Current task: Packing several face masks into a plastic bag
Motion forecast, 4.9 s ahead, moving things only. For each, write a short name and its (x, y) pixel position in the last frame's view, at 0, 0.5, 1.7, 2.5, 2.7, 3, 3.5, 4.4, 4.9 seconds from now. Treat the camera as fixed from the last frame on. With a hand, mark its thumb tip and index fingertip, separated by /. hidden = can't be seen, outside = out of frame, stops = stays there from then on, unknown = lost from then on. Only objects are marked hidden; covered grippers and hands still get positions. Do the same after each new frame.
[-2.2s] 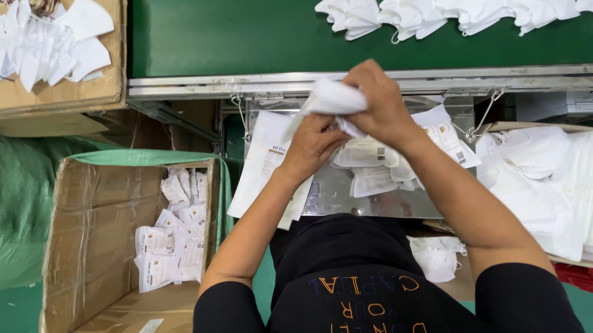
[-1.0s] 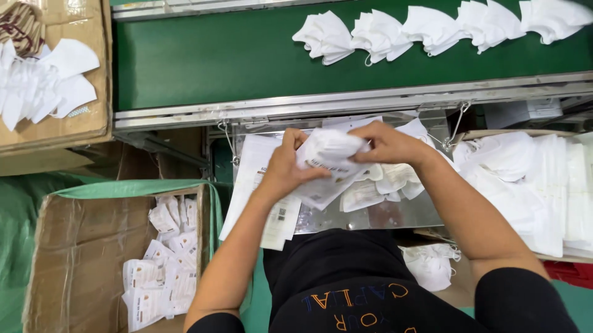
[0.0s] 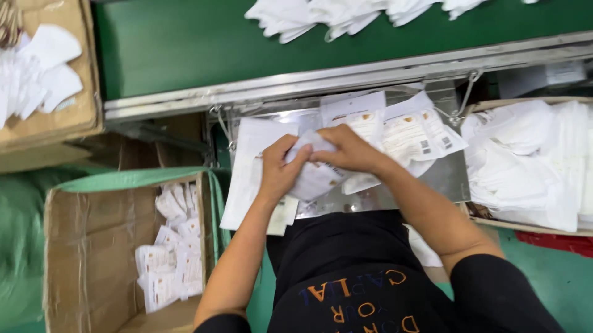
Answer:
printed plastic mask bag: (312, 168) (314, 137) (196, 269) hidden hidden hidden hidden hidden hidden
bunch of filled mask bags: (391, 137) (391, 137) (140, 226) hidden hidden hidden hidden hidden hidden
stack of white face masks: (343, 13) (343, 13) (343, 13) (343, 13) outside outside outside outside (336, 16)
left hand: (310, 148)/(308, 147) (289, 113)/(291, 116) (169, 273)/(138, 284) outside/(228, 8) (220, 0)/(203, 11) (191, 37)/(166, 41) (210, 56)/(176, 54) (315, 25)/(303, 12) (339, 71)/(332, 21)
right hand: (312, 158)/(309, 148) (429, 130)/(430, 133) (186, 219)/(150, 163) (363, 123)/(364, 107) (364, 96)/(369, 77) (300, 49)/(297, 17) (268, 46)/(260, 25) (324, 54)/(330, 24) (330, 60)/outside

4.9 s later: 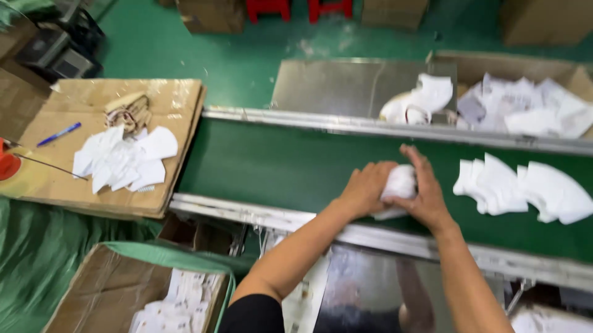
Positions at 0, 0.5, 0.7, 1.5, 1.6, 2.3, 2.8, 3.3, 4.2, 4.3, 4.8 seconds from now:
stack of white face masks: (397, 188) (405, 200) (396, 217) (381, 279) (380, 291) (379, 264) (367, 266) (376, 243) (361, 235) (357, 255) (351, 282)
printed plastic mask bag: (304, 294) (304, 294) (304, 294) (304, 294) (304, 294) (293, 284) (323, 318) (334, 294) (331, 284) (331, 308) (335, 318)
left hand: (388, 203)/(393, 161) (332, 174)/(321, 154) (314, 196)/(309, 184) (362, 300)/(377, 269) (360, 295)/(373, 272) (297, 262)/(295, 258) (340, 292)/(341, 278) (337, 273)/(335, 264) (353, 284)/(353, 274) (350, 292)/(335, 247) (350, 306)/(342, 274)
right hand: (382, 195)/(404, 141) (426, 202)/(418, 195) (390, 224)/(393, 217) (368, 302)/(383, 269) (362, 307)/(380, 275) (385, 271)/(389, 257) (355, 281)/(358, 253) (372, 260)/(378, 237) (371, 275)/(357, 236) (372, 286)/(359, 255) (362, 316)/(354, 299)

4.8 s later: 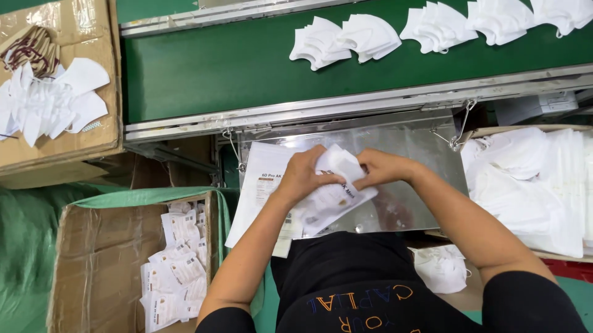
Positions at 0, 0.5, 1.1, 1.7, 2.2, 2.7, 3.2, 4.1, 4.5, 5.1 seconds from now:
printed plastic mask bag: (332, 192) (342, 189) (332, 196) (400, 171) (386, 169) stops
stack of white face masks: (403, 32) (403, 32) (403, 32) (368, 46) (323, 42) (317, 34) (351, 46) (312, 180) (325, 205) (313, 222)
left hand: (343, 182)/(329, 158) (342, 168)/(339, 163) (321, 167)/(320, 166) (373, 175)/(371, 159) (282, 63)/(248, 65) (307, 58)/(304, 67) (354, 95)/(346, 63) (331, 185)/(315, 135) (331, 205)/(328, 169) (327, 218)/(323, 186)
right hand: (356, 190)/(346, 180) (353, 183)/(350, 182) (352, 196)/(348, 194) (441, 64)/(467, 33) (371, 54)/(379, 41) (317, 115)/(317, 66) (342, 90)/(352, 35) (320, 170)/(316, 146) (325, 209)/(338, 166) (326, 226)/(328, 185)

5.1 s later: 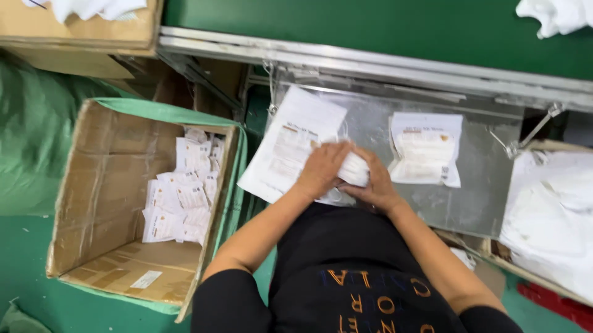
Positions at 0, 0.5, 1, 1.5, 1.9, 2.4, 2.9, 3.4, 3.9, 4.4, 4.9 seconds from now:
stack of white face masks: (353, 170) (386, 113) (377, 122) (401, 88) (392, 112) (369, 73) (377, 104) (378, 133) hidden hidden hidden
printed plastic mask bag: (292, 148) (307, 140) (351, 172) (364, 124) (335, 131) (341, 117) (361, 146) (366, 162) (388, 153) (364, 159) (402, 133)
stack of white face masks: (558, 16) (558, 16) (558, 16) (558, 16) (558, 16) (558, 16) (558, 16) (558, 16) (558, 16) (558, 16) (513, 0)
left hand: (343, 179)/(350, 144) (307, 120)/(307, 114) (354, 139)/(355, 123) (357, 130)/(356, 118) (352, 139)/(353, 134) (361, 121)/(360, 113) (358, 125)/(344, 95) (373, 149)/(365, 119) (355, 133)/(353, 128) (344, 126)/(341, 128) (376, 137)/(374, 106)
right hand: (342, 186)/(356, 143) (410, 107)/(398, 98) (364, 136)/(369, 104) (395, 97)/(402, 74) (394, 107)/(380, 83) (371, 95)/(373, 61) (396, 124)/(381, 99) (390, 148)/(385, 135) (382, 128)/(389, 107) (374, 173)/(369, 167) (576, 46)/outside

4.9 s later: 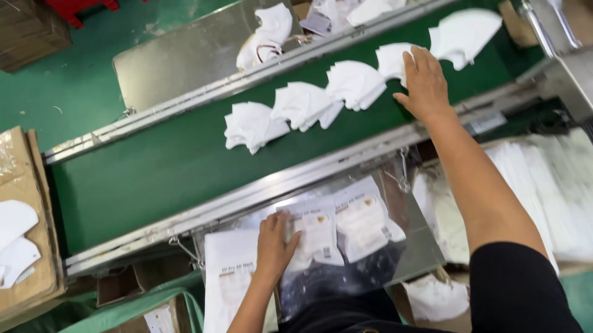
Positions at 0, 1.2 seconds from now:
stack of white face masks: (329, 95) (258, 136)
left hand: (300, 235)/(284, 211) (276, 118)/(243, 104)
right hand: (398, 92)/(407, 54) (290, 172)/(282, 124)

